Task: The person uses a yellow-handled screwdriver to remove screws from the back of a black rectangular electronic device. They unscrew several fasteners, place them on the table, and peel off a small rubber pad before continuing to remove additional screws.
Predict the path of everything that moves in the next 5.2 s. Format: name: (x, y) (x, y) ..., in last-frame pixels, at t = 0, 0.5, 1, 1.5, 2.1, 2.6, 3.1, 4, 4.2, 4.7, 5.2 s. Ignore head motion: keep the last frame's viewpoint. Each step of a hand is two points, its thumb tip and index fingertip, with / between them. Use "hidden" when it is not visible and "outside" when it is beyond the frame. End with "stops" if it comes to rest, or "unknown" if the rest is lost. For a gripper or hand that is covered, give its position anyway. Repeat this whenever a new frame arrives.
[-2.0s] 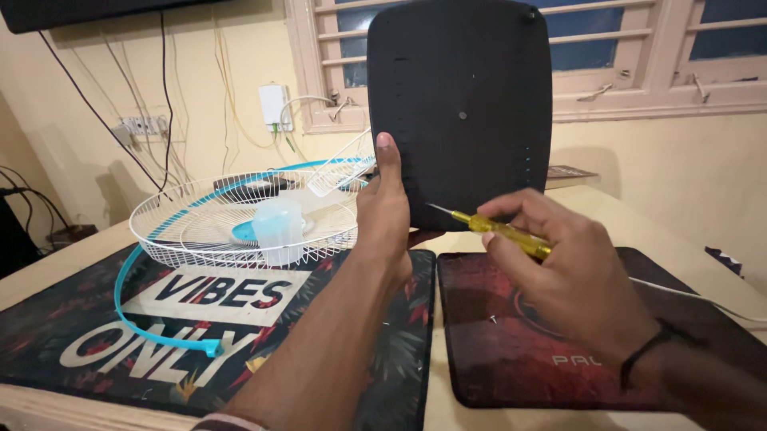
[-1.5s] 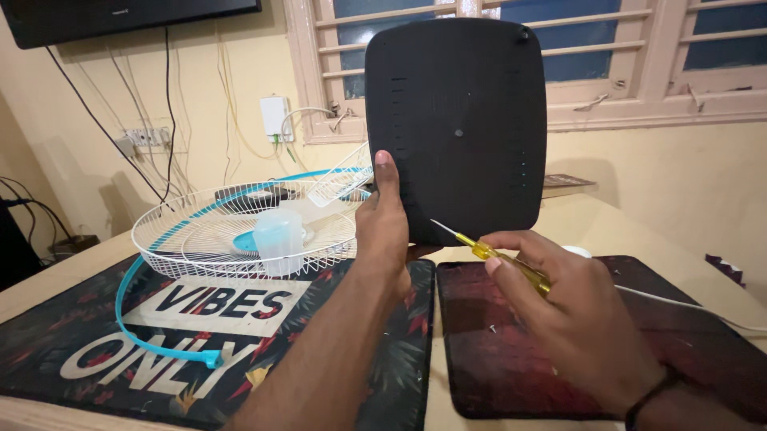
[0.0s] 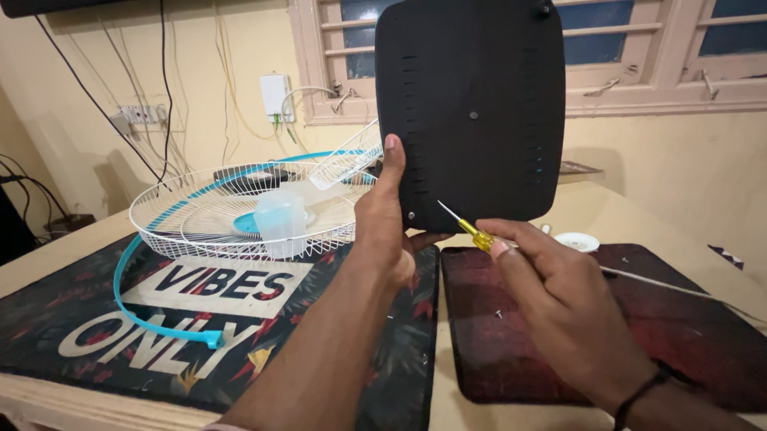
table fan with black rectangular base: (471, 115) (474, 114) (475, 116) (480, 118) (477, 120) (479, 124) (481, 126) stops
yellow-handled screwdriver: (484, 241) (470, 252) (463, 250) (459, 243) (451, 238) (456, 252) (468, 246) (474, 244) (474, 244) (460, 238) (451, 240)
left hand: (393, 139)/(422, 160) (394, 138)/(419, 159) (395, 142)/(420, 163) (401, 139)/(428, 160) (399, 138)/(426, 161) (401, 140)/(429, 159) (403, 139)/(431, 156) (408, 141)/(434, 159) (408, 142)/(435, 159) stops
right hand: (499, 246)/(485, 224) (486, 259)/(472, 242) (478, 255)/(462, 240) (472, 251)/(463, 244) (466, 247)/(463, 249) (473, 249)/(444, 271) (476, 227)/(472, 239) (473, 253)/(476, 242) (472, 253)/(475, 238) (468, 238)/(466, 226) (461, 241)/(461, 251)

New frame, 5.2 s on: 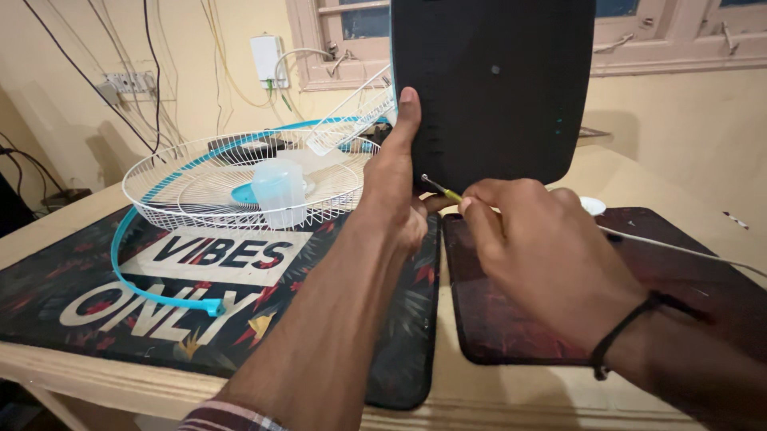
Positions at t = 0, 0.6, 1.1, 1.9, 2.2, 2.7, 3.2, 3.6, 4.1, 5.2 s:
table fan with black rectangular base: (493, 79) (497, 77) (501, 83) (500, 95) (496, 91) (499, 88) (506, 89) (507, 87) (507, 91) (502, 85)
yellow-handled screwdriver: (457, 198) (465, 185) (447, 190) (449, 203) (445, 193) (446, 187) (471, 198) (472, 199) (471, 200) (447, 182)
left hand: (405, 94)/(436, 114) (411, 89)/(440, 112) (417, 93)/(435, 122) (415, 103)/(433, 130) (414, 97)/(430, 129) (415, 95)/(436, 125) (422, 88)/(437, 118) (423, 85)/(442, 118) (423, 89)/(438, 117) (418, 91)/(443, 114)
right hand: (468, 198)/(467, 210) (475, 191)/(472, 174) (457, 206)/(460, 201) (457, 207)/(439, 235) (458, 193)/(453, 195) (500, 221)/(467, 187) (480, 204)/(462, 203) (485, 196)/(477, 232) (486, 194)/(469, 224) (499, 229)/(480, 197)

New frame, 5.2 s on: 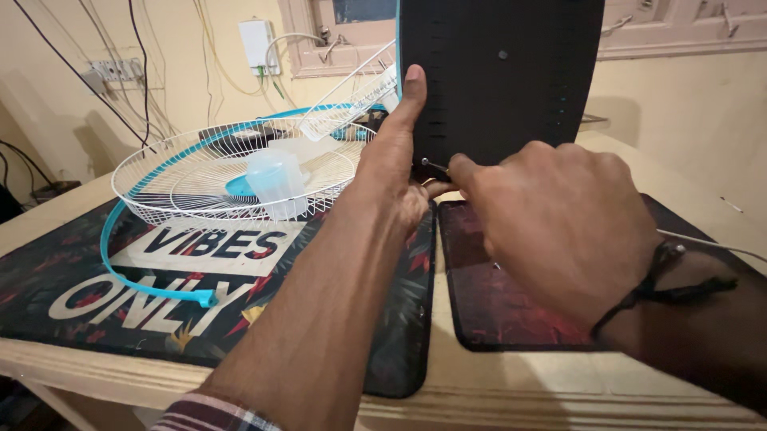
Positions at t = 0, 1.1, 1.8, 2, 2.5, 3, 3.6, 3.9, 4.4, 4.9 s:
table fan with black rectangular base: (501, 67) (509, 74) (514, 76) (514, 75) (512, 76) (509, 76) (514, 76) (513, 78) (512, 80) (510, 92)
yellow-handled screwdriver: (445, 169) (476, 202) (476, 190) (478, 185) (466, 179) (446, 173) (479, 194) (505, 204) (497, 185) (496, 191)
left hand: (414, 74)/(439, 100) (427, 103)/(438, 118) (424, 100)/(442, 117) (424, 101)/(444, 115) (422, 101)/(442, 122) (419, 100)/(442, 117) (423, 103)/(431, 127) (424, 107)/(435, 121) (431, 136)/(431, 140) (412, 146)/(425, 148)
right hand: (498, 217)/(479, 184) (497, 190)/(458, 208) (500, 189)/(511, 198) (493, 183)/(480, 195) (472, 165)/(460, 199) (503, 215)/(478, 187) (489, 203)/(477, 182) (492, 223)/(485, 214) (509, 209)/(496, 217) (520, 184)/(486, 206)

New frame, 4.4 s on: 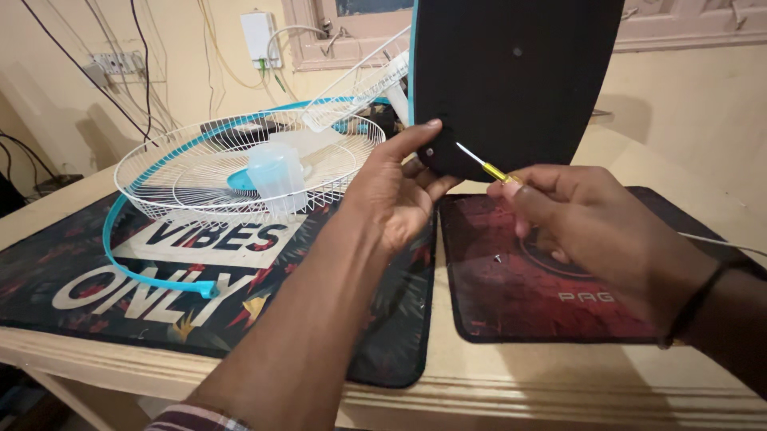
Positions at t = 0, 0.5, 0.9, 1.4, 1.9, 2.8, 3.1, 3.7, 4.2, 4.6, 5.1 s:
table fan with black rectangular base: (515, 68) (514, 80) (516, 96) (517, 101) (509, 89) (506, 75) (510, 78) (510, 79) (512, 79) (511, 81) (513, 58)
yellow-handled screwdriver: (500, 175) (499, 181) (484, 212) (481, 216) (466, 212) (452, 164) (483, 157) (481, 185) (476, 187) (474, 187) (470, 187)
left hand: (433, 126)/(433, 130) (414, 136)/(427, 138) (412, 157)/(435, 156) (413, 159)/(434, 159) (409, 159)/(429, 160) (406, 143)/(425, 143) (408, 137)/(426, 138) (410, 133)/(424, 137) (412, 131)/(423, 138) (411, 134)/(422, 139) (408, 138)/(426, 142)
right hand: (511, 200)/(498, 208) (523, 174)/(488, 196) (505, 206)/(478, 231) (500, 205)/(479, 235) (473, 209)/(445, 229) (506, 195)/(485, 170) (504, 168)/(486, 176) (494, 183)/(475, 194) (493, 180)/(470, 192) (492, 184)/(467, 192) (483, 181)/(463, 196)

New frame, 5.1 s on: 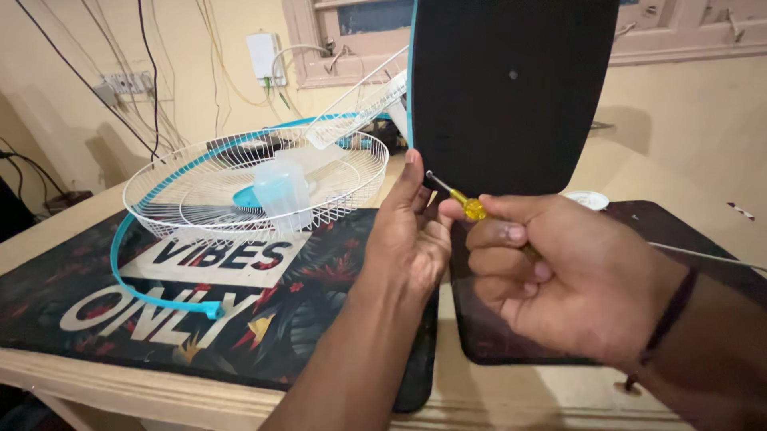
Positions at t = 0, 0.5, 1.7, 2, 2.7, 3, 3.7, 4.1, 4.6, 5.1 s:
table fan with black rectangular base: (512, 81) (499, 80) (492, 84) (481, 86) (462, 87) (471, 84) (482, 90) (485, 92) (483, 85) (482, 95)
yellow-handled screwdriver: (472, 208) (464, 216) (452, 234) (448, 236) (430, 223) (432, 206) (442, 196) (440, 183) (430, 169) (473, 165)
left hand: (411, 158)/(428, 162) (402, 162)/(417, 169) (410, 169)/(427, 173) (401, 171)/(424, 176) (390, 168)/(419, 175) (392, 151)/(418, 164) (397, 134)/(419, 145) (402, 121)/(424, 137) (402, 105)/(421, 116) (395, 95)/(424, 111)
right hand: (485, 202)/(466, 217) (474, 209)/(445, 230) (467, 240)/(456, 246) (465, 241)/(449, 237) (450, 229)/(440, 238) (457, 211)/(447, 219) (452, 197)/(445, 203) (472, 185)/(460, 192) (448, 188)/(462, 184) (485, 159)/(475, 182)

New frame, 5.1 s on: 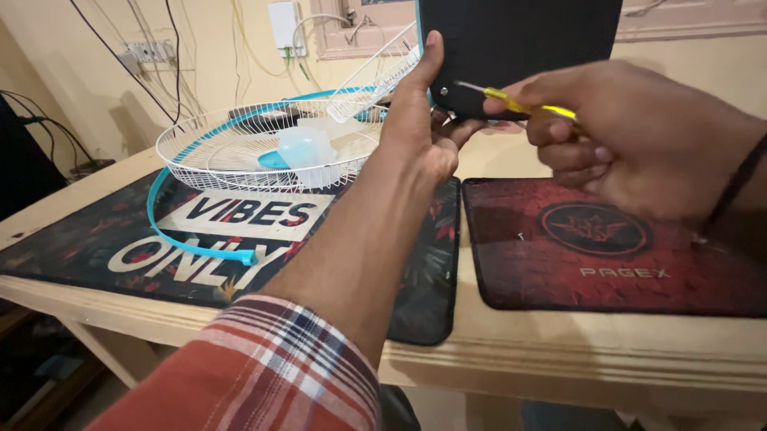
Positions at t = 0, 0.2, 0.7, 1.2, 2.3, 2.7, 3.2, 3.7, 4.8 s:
table fan with black rectangular base: (518, 38) (519, 44) (526, 28) (525, 12) outside outside (527, 2) (525, 2) (536, 53)
yellow-handled screwdriver: (508, 101) (510, 118) (501, 118) (502, 119) (502, 123) (510, 134) (503, 143) (498, 145) (500, 163)
left hand: (431, 36)/(456, 59) (436, 33)/(454, 56) (436, 39)/(443, 69) (438, 38)/(450, 63) (435, 45)/(446, 70) (435, 57)/(452, 75) (438, 56)/(456, 78) (438, 60)/(456, 78) (440, 112)/(459, 130)
right hand: (522, 93)/(508, 120) (517, 106)/(532, 124) (517, 109)/(510, 131) (514, 111)/(497, 135) (503, 132)/(492, 143) (511, 127)/(490, 143) (518, 129)/(486, 158) (515, 129)/(479, 162) (500, 161)/(479, 172)

